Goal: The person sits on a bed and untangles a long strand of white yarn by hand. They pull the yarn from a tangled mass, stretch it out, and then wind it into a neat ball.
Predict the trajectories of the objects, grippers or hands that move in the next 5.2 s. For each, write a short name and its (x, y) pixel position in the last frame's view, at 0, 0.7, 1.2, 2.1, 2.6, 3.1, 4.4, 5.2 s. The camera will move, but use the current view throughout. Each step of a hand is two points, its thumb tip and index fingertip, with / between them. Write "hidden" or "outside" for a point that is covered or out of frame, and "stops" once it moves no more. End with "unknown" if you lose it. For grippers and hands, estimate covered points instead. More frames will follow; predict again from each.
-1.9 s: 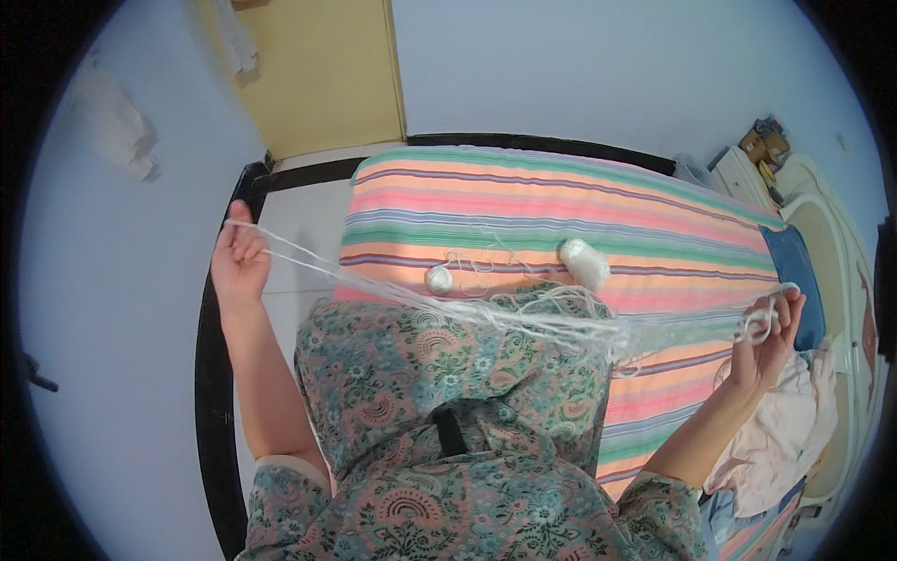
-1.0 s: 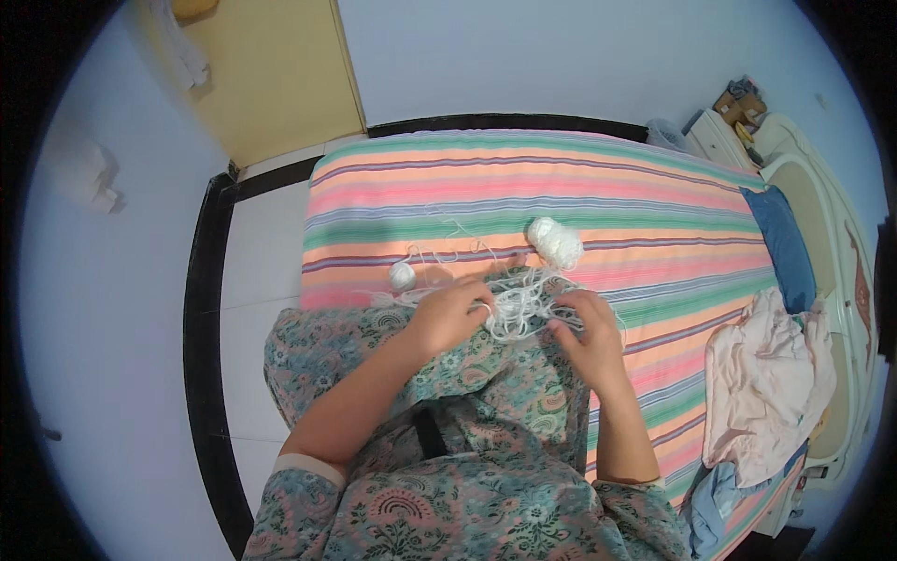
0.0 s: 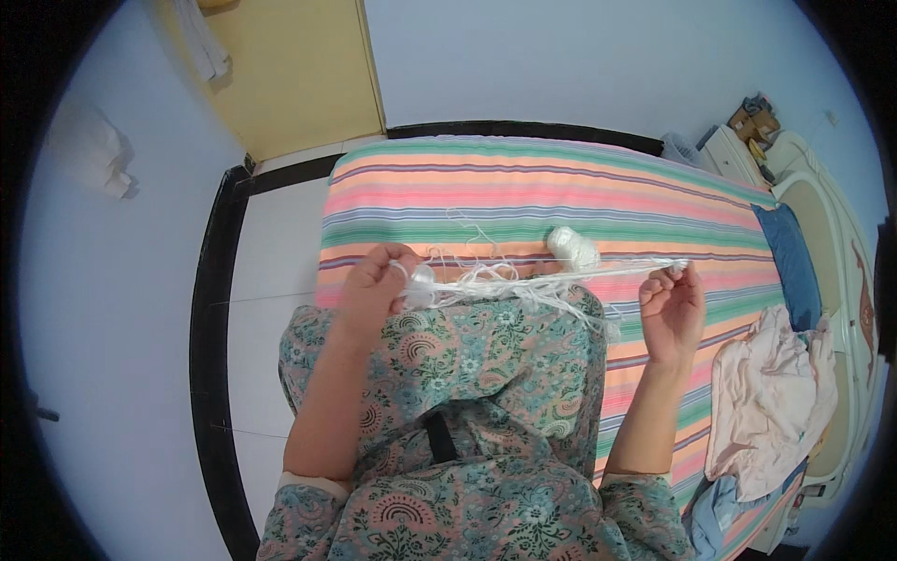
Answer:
tangled white yarn: (491, 286) (315, 300) (478, 323) (473, 326) (464, 323) (474, 303) (436, 247) (436, 260)
left hand: (404, 262)/(416, 260) (97, 258)/(97, 250) (233, 211)/(247, 196) (339, 232)/(351, 222) (406, 272)/(419, 250) (479, 363)/(489, 353) (438, 233)/(446, 199) (389, 234)/(398, 203)
right hand: (691, 268)/(682, 271) (650, 281)/(648, 271) (872, 314)/(869, 280) (683, 348)/(683, 330) (552, 357)/(554, 334) (553, 310)/(546, 299) (465, 251)/(463, 244) (514, 241)/(507, 241)

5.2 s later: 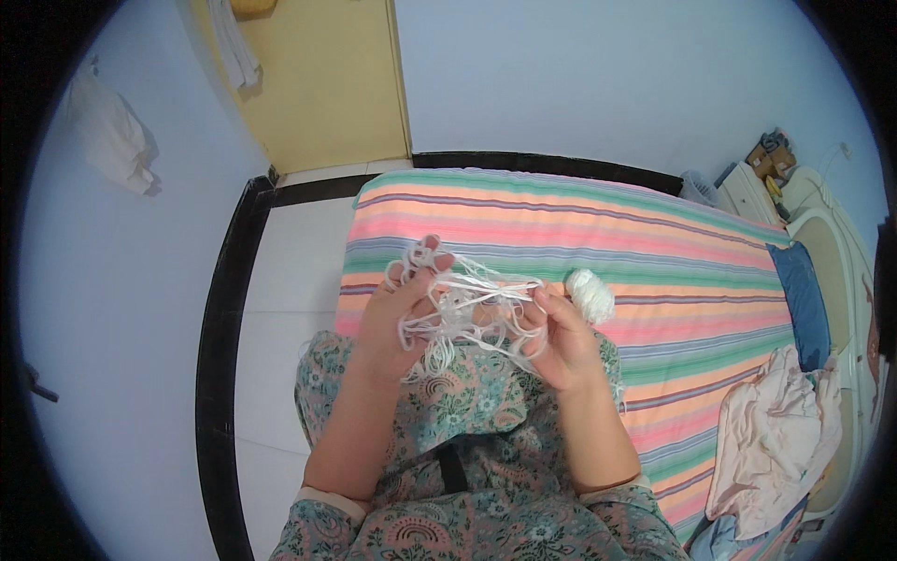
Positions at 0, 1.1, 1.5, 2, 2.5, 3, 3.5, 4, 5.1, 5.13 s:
tangled white yarn: (465, 306) (403, 329) (379, 322) (351, 319) (368, 313) (353, 328) (350, 340) (448, 291) (384, 197) (385, 199)
left hand: (421, 277)/(430, 246) (246, 291)/(232, 253) (257, 283)/(248, 246) (283, 276)/(286, 248) (263, 268)/(267, 243) (330, 293)/(341, 256) (290, 316)/(307, 273) (316, 256)/(342, 234) (199, 126)/(223, 116) (205, 130)/(229, 122)
right hand: (542, 291)/(535, 291) (590, 348)/(589, 327) (624, 293)/(621, 295) (749, 244)/(735, 239) (839, 387)/(839, 376) (654, 344)/(657, 331) (416, 348)/(403, 337) (591, 213)/(584, 218) (707, 134)/(700, 134) (706, 139)/(700, 140)

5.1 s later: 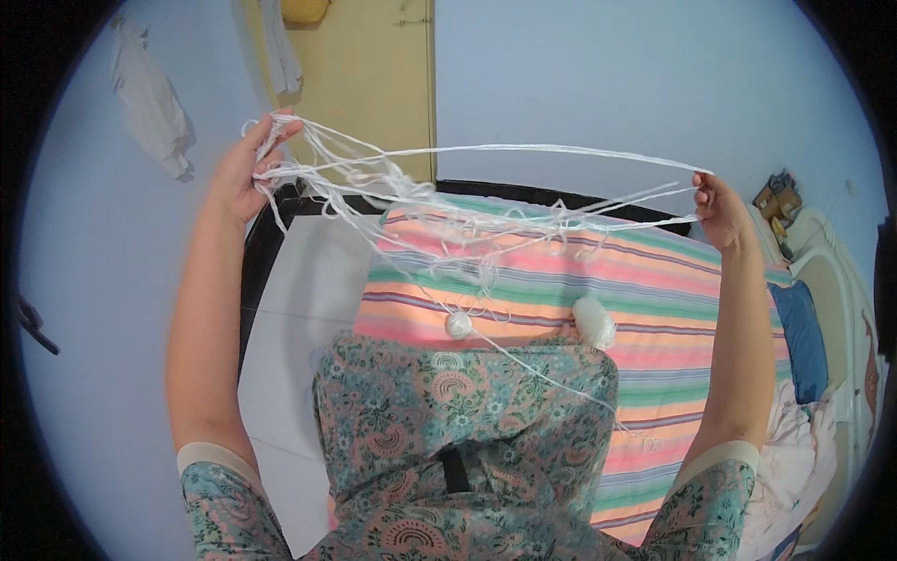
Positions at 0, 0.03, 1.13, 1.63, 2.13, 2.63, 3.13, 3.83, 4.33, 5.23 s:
tangled white yarn: (428, 208) (428, 210) (396, 238) (394, 226) (450, 223) (459, 218) (446, 218) (443, 256) (437, 289) (494, 295)
left hand: (267, 118)/(288, 115) (272, 123)/(293, 121) (325, 108)/(353, 104) (324, 85)/(385, 68) (267, 120)/(295, 99) (256, 142)/(281, 117) (243, 165)/(259, 148) (243, 175)/(254, 160) (349, 181)/(372, 165) (378, 197)/(400, 188)
right hand: (705, 173)/(699, 173) (704, 178)/(699, 178) (523, 274)/(519, 269) (457, 287)/(457, 269) (610, 246)/(600, 252) (653, 240)/(644, 244) (661, 251)/(652, 258) (682, 271)/(675, 276) (639, 322)/(639, 326) (652, 225)/(644, 228)

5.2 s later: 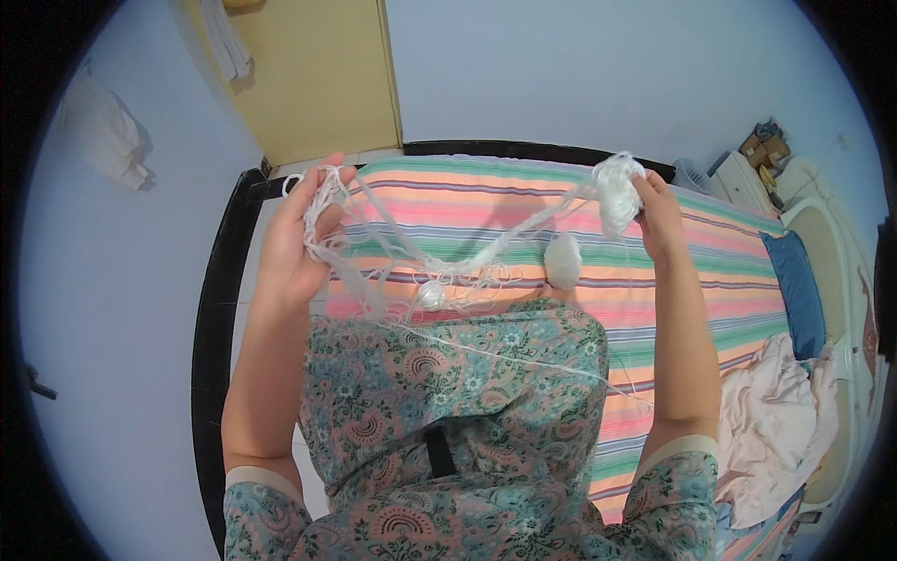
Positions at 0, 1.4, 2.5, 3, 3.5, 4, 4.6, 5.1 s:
tangled white yarn: (455, 264) (428, 276) (424, 267) (428, 289) (431, 280) (465, 287) (440, 275) (494, 265)
left hand: (310, 174)/(336, 159) (401, 241)/(414, 235) (262, 203)/(270, 190) (423, 241)/(431, 230) (438, 245)/(446, 228) (413, 273)/(429, 240) (423, 263)/(432, 248) (345, 225)/(352, 216)
right hand: (634, 172)/(625, 176) (483, 274)/(480, 255) (696, 199)/(686, 194) (449, 283)/(444, 281) (444, 280)/(439, 273) (540, 248)/(511, 243) (483, 258)/(475, 250) (592, 234)/(567, 220)

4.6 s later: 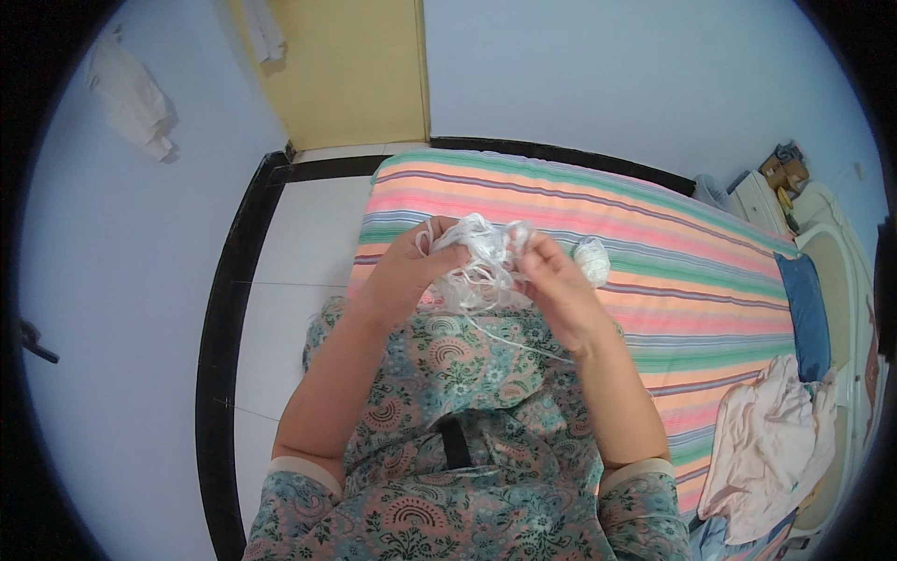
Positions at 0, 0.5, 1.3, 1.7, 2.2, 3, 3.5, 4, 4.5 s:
tangled white yarn: (479, 262) (533, 257) (589, 287) (507, 319) (529, 293) (519, 268) (504, 271) (504, 280) (502, 282)
left hand: (465, 249)/(473, 236) (387, 206)/(394, 199) (240, 169)/(259, 148) (338, 180)/(347, 163) (518, 293)/(526, 299) (458, 223)/(467, 219) (483, 237)/(485, 241) (475, 250)/(473, 245) (443, 267)/(444, 253)
right hand: (524, 249)/(515, 241) (625, 235)/(603, 220) (850, 378)/(852, 360) (737, 336)/(733, 314) (570, 263)/(559, 261) (575, 225)/(565, 223) (556, 248)/(555, 241) (581, 286)/(588, 278) (544, 271)/(543, 257)

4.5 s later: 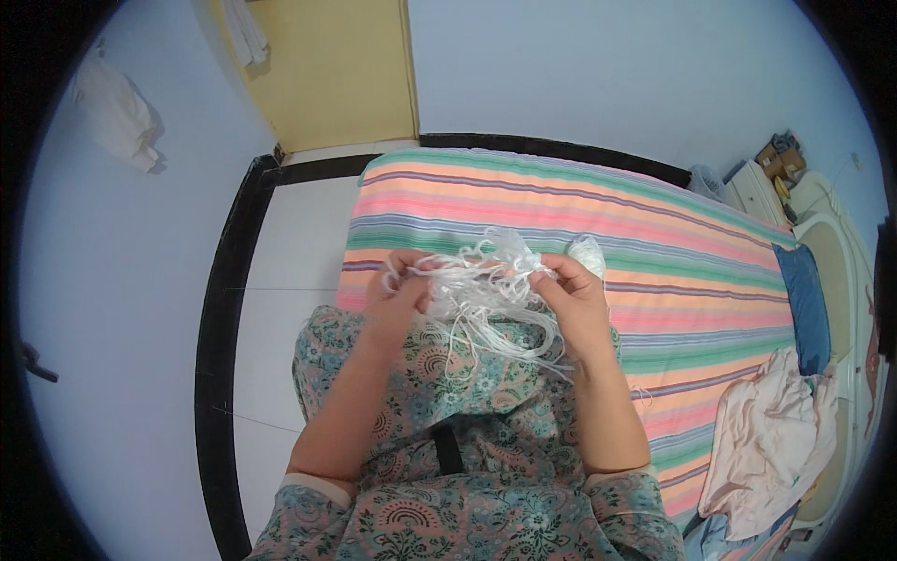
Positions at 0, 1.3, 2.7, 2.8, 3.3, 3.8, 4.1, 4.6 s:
tangled white yarn: (488, 292) (472, 307) (479, 317) (472, 318) (484, 317) (462, 309) (431, 306) (428, 307)
left hand: (426, 278)/(427, 263) (391, 247)/(396, 255) (386, 256)/(394, 246) (402, 265)/(414, 259) (419, 276)/(435, 271) (280, 237)/(284, 224) (319, 239)/(326, 230) (392, 165)/(443, 153)
right hand: (531, 279)/(530, 264) (597, 260)/(581, 253) (577, 264)/(565, 264) (540, 296)/(530, 293) (558, 279)/(549, 287) (685, 269)/(668, 268) (547, 304)/(557, 269) (446, 343)/(428, 309)

